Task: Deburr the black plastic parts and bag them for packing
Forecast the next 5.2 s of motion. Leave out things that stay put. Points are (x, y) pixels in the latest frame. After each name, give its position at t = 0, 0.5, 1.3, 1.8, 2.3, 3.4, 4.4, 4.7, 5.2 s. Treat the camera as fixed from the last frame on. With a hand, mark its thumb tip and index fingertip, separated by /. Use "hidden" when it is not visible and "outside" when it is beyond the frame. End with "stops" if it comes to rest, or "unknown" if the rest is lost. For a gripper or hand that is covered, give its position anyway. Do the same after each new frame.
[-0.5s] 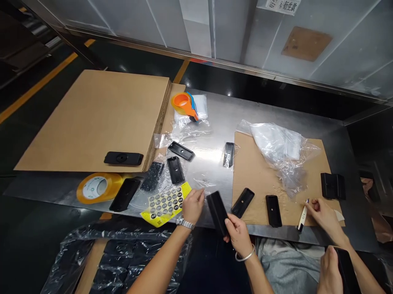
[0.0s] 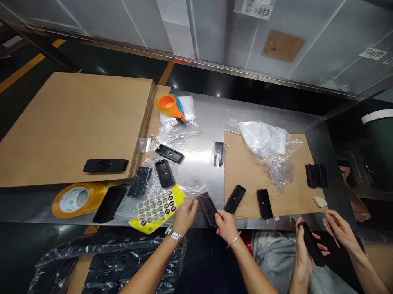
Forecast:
black plastic shell: (208, 210) (212, 201) (203, 199) (199, 164) (198, 161) (196, 168) stops
small clear plastic bag: (198, 196) (208, 197) (202, 198) (199, 165) (198, 161) (197, 168) stops
small clear plastic bag: hidden hidden hidden hidden hidden (245, 191) (226, 218) (211, 206) (216, 203)
left hand: (197, 202)/(199, 197) (211, 217)/(216, 212) (204, 202)/(202, 198) (206, 164)/(193, 156) (207, 159)/(195, 151) (248, 178)/(247, 186) (210, 226)/(216, 219) (200, 205)/(205, 201) (207, 198)/(212, 195)
right hand: (216, 214)/(213, 222) (219, 211)/(222, 201) (190, 228)/(193, 219) (276, 149)/(278, 149) (276, 148)/(278, 148) (261, 185)/(255, 183) (216, 229)/(216, 234) (236, 209)/(237, 210) (242, 208)/(239, 213)

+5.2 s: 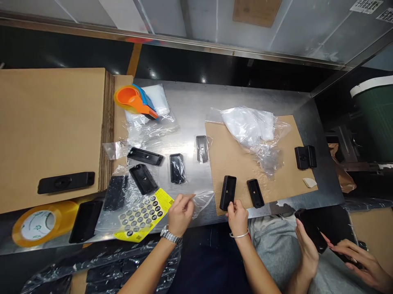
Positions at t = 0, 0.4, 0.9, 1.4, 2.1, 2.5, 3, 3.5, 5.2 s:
black plastic shell: (228, 193) (230, 192) (233, 197) (234, 194) (234, 192) (231, 191) (229, 189) (228, 204) (227, 195)
small clear plastic bag: (201, 203) (213, 217) (213, 226) (217, 221) (217, 198) (216, 207) (218, 205) (222, 176) (217, 176)
left hand: (191, 200)/(197, 195) (210, 206)/(215, 205) (223, 227)/(228, 206) (213, 217)/(219, 211) (217, 195)/(219, 183) (219, 199)/(227, 187) (219, 199)/(228, 189) (222, 177)/(222, 179) (218, 191)/(222, 188)
right hand: (231, 202)/(229, 207) (232, 203)/(230, 209) (227, 210)/(225, 214) (233, 205)/(232, 210) (240, 204)/(240, 206) (245, 207)/(239, 196) (243, 204)/(238, 194) (240, 208)/(232, 204) (236, 197)/(230, 201)

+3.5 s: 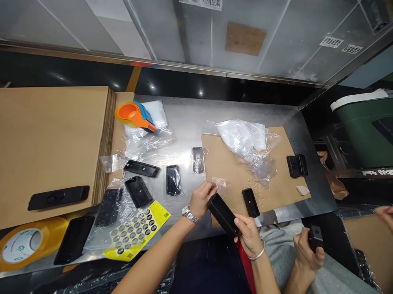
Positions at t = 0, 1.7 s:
black plastic shell: (223, 215) (224, 206)
left hand: (217, 188)/(217, 190) (214, 202)/(217, 198)
right hand: (234, 218)/(227, 215) (231, 207)/(226, 211)

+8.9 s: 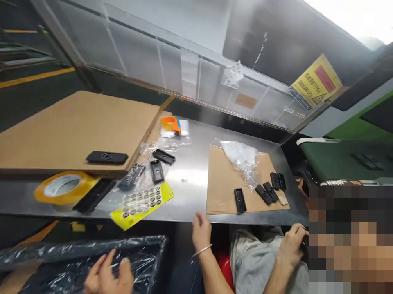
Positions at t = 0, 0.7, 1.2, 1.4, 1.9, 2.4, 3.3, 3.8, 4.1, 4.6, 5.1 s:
black plastic shell: (240, 200) (233, 187) (227, 167) (226, 165) (229, 164) (240, 170) (246, 177) (245, 172) (243, 173) (237, 174) (225, 184)
right hand: (196, 217)/(196, 214) (229, 194)/(237, 191) (231, 179)/(233, 172) (230, 177)/(232, 171) (232, 176)/(234, 170) (243, 182)/(245, 177) (248, 190)/(248, 188) (254, 180)/(254, 179) (250, 178)/(249, 176) (245, 178)/(244, 177) (247, 161)/(248, 161)

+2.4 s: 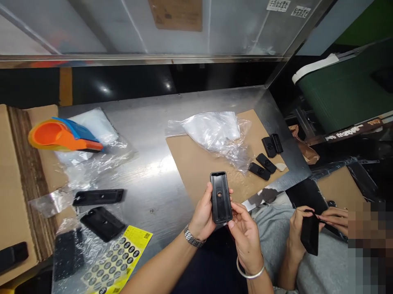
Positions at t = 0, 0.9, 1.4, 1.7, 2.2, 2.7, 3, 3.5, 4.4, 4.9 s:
black plastic shell: (220, 198) (233, 208) (228, 211) (225, 207) (218, 200) (211, 188) (217, 188) (222, 186) (227, 184) (227, 184)
small clear plastic bag: hidden hidden hidden hidden hidden hidden hidden (238, 152) (226, 184) (238, 183)
left hand: (212, 183)/(231, 191) (225, 191)/(243, 198) (223, 191)/(240, 203) (220, 191)/(234, 196) (214, 187)/(227, 192) (209, 187)/(208, 181) (214, 189)/(210, 180) (220, 173)/(220, 168) (228, 180)/(227, 185) (232, 189)/(227, 195)
right hand: (231, 221)/(231, 204) (242, 225)/(241, 214) (248, 206)/(247, 197) (240, 204)/(238, 195) (234, 196)/(232, 190) (231, 140)/(232, 139) (229, 136)/(231, 135) (235, 139)/(235, 137) (239, 180)/(237, 177) (231, 191)/(232, 196)

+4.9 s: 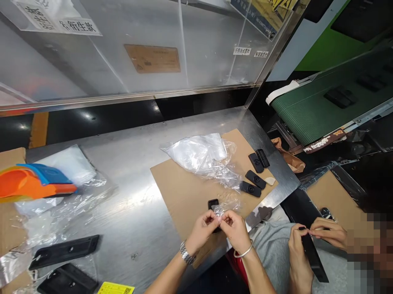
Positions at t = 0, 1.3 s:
black plastic shell: (214, 212) (209, 229)
small clear plastic bag: (226, 208) (204, 202)
left hand: (220, 216)/(216, 224) (196, 212)/(200, 208)
right hand: (219, 219)/(222, 224) (216, 228)/(214, 231)

